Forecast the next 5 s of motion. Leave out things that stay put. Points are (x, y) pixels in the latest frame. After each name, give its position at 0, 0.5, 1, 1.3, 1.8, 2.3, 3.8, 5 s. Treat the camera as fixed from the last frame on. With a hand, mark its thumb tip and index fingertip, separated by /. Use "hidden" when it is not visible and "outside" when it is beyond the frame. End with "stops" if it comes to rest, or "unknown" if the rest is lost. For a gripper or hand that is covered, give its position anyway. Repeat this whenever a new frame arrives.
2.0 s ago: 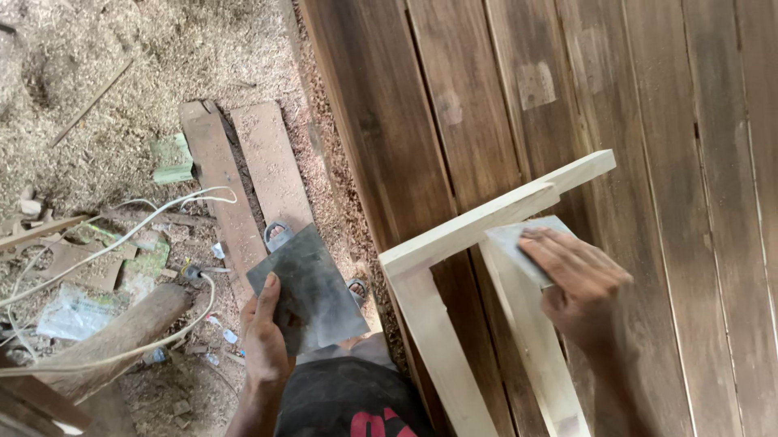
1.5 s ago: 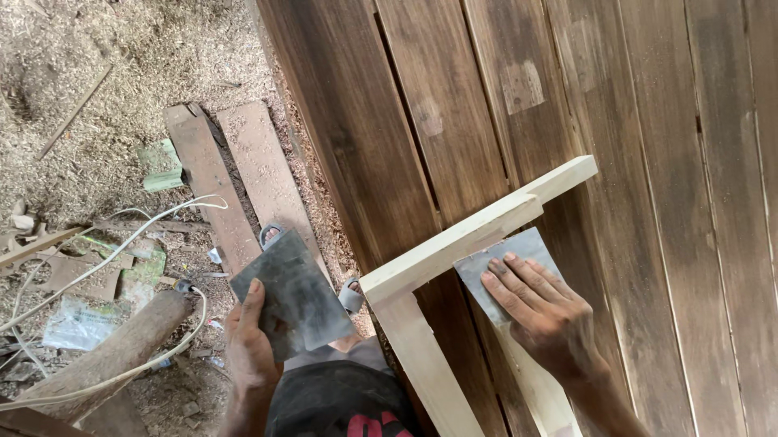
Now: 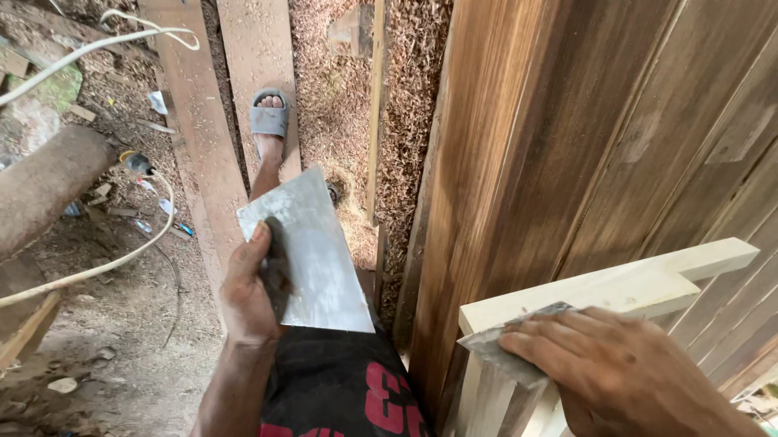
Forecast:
large rectangular metal scraper: (306, 255) (295, 238) (297, 232) (287, 230) (295, 223) (296, 222) (351, 228) (345, 207)
small rectangular metal scraper: (517, 344) (534, 363) (511, 315) (517, 315) (545, 360) (573, 342) (621, 325) (636, 349)
left hand: (257, 234)/(280, 239) (242, 226)/(272, 208) (243, 215)/(271, 208) (234, 212)/(262, 207) (241, 208)/(268, 205) (246, 206)/(267, 202) (301, 199)/(323, 212) (293, 180)/(315, 194)
right hand: (546, 367)/(514, 341) (549, 404)/(525, 361) (562, 317)/(524, 313) (552, 311)/(516, 317) (589, 364)/(554, 367) (624, 344)/(581, 328) (656, 342)/(617, 326) (675, 375)/(630, 351)

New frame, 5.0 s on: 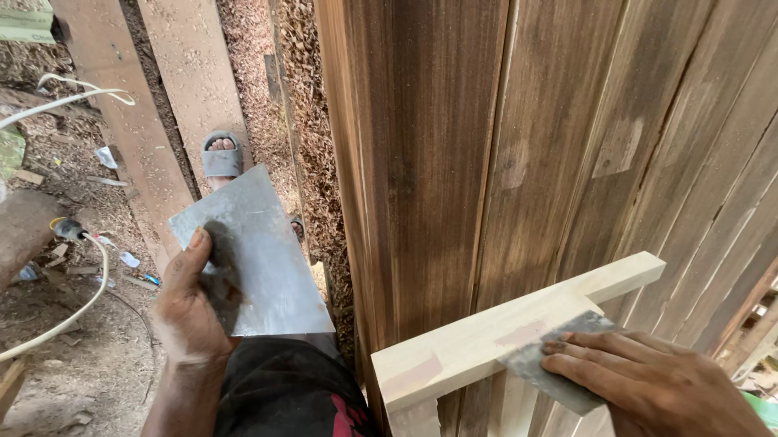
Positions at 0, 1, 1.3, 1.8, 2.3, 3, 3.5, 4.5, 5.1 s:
large rectangular metal scraper: (252, 257) outside outside outside (515, 425) (513, 429) outside hidden hidden
small rectangular metal scraper: (564, 361) (525, 332) (539, 342) (556, 321) (524, 327) (633, 367) outside outside hidden
left hand: (192, 239)/(216, 250) outside outside outside outside/(485, 433) outside/(491, 430) (446, 421)/(466, 430) unknown
right hand: (601, 383)/(558, 363) (575, 339)/(522, 323) (577, 362)/(529, 348) (600, 334)/(553, 310) (585, 325)/(545, 318) (652, 358)/(611, 347) outside outside/(321, 414) unknown

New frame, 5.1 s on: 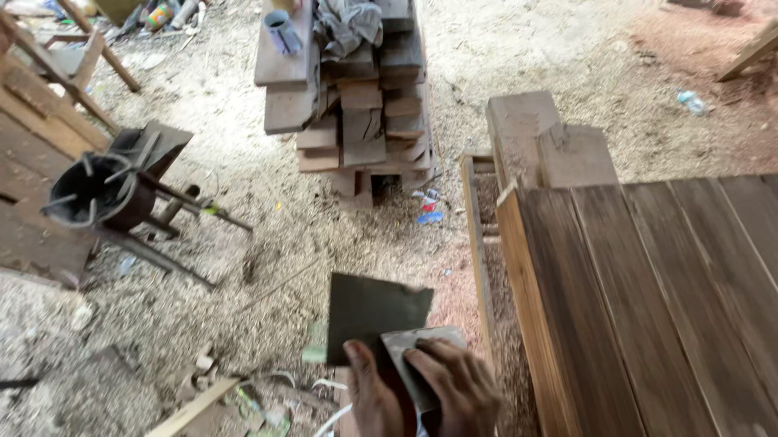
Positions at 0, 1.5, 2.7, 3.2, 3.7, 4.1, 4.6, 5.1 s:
large rectangular metal scraper: (374, 318) (478, 41) (509, 111) (511, 110) (499, 114) (497, 118) (504, 95) (508, 115)
small rectangular metal scraper: (422, 362) (492, 136) (532, 121) (509, 134) (514, 117) (515, 112) (548, 109) (502, 139)
left hand: (353, 348)/(382, 348) (462, 35)/(465, 50) (502, 108)/(490, 122) (503, 107)/(491, 121) (491, 116)/(480, 128) (492, 119)/(482, 133) (489, 97)/(494, 98) (486, 116)/(486, 117)
right hand: (415, 377)/(418, 348) (487, 130)/(490, 131) (516, 120)/(523, 115) (511, 123)/(514, 120) (500, 116)/(506, 111) (503, 109)/(508, 105) (544, 102)/(548, 97) (490, 139)/(503, 127)

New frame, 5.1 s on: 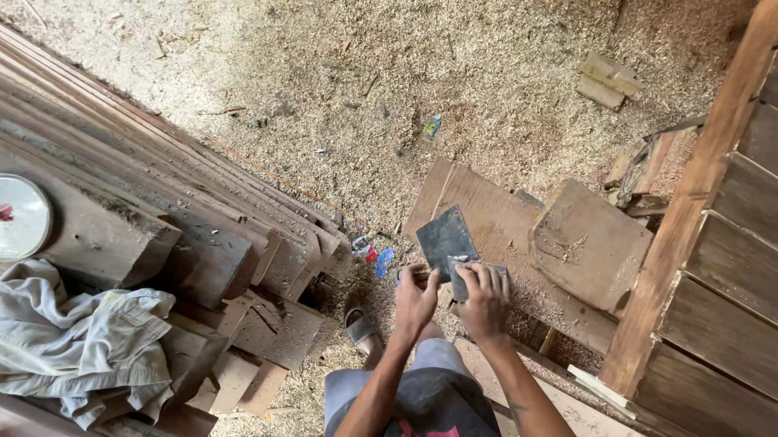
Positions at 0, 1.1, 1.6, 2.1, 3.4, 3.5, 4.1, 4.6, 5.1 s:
large rectangular metal scraper: (446, 240) (378, 281) (484, 257) (476, 233) (511, 276) (485, 277) (485, 258) (481, 270) (471, 239)
small rectangular metal scraper: (478, 282) (466, 234) (466, 224) (466, 224) (455, 241) (457, 242) (451, 242) stops
left hand: (433, 275)/(427, 268) (379, 315)/(388, 317) (450, 248)/(410, 229) (449, 248)/(416, 233) (446, 270)/(446, 258) (454, 278)/(449, 263) (449, 272)/(446, 285) stops
right hand: (463, 290)/(463, 268) (443, 259)/(457, 230) (466, 263)/(461, 241) (455, 248)/(455, 228) (504, 282)/(504, 262) (493, 283)/(489, 262) (467, 259)/(460, 247) (461, 257)/(454, 245) (458, 250)/(451, 233)

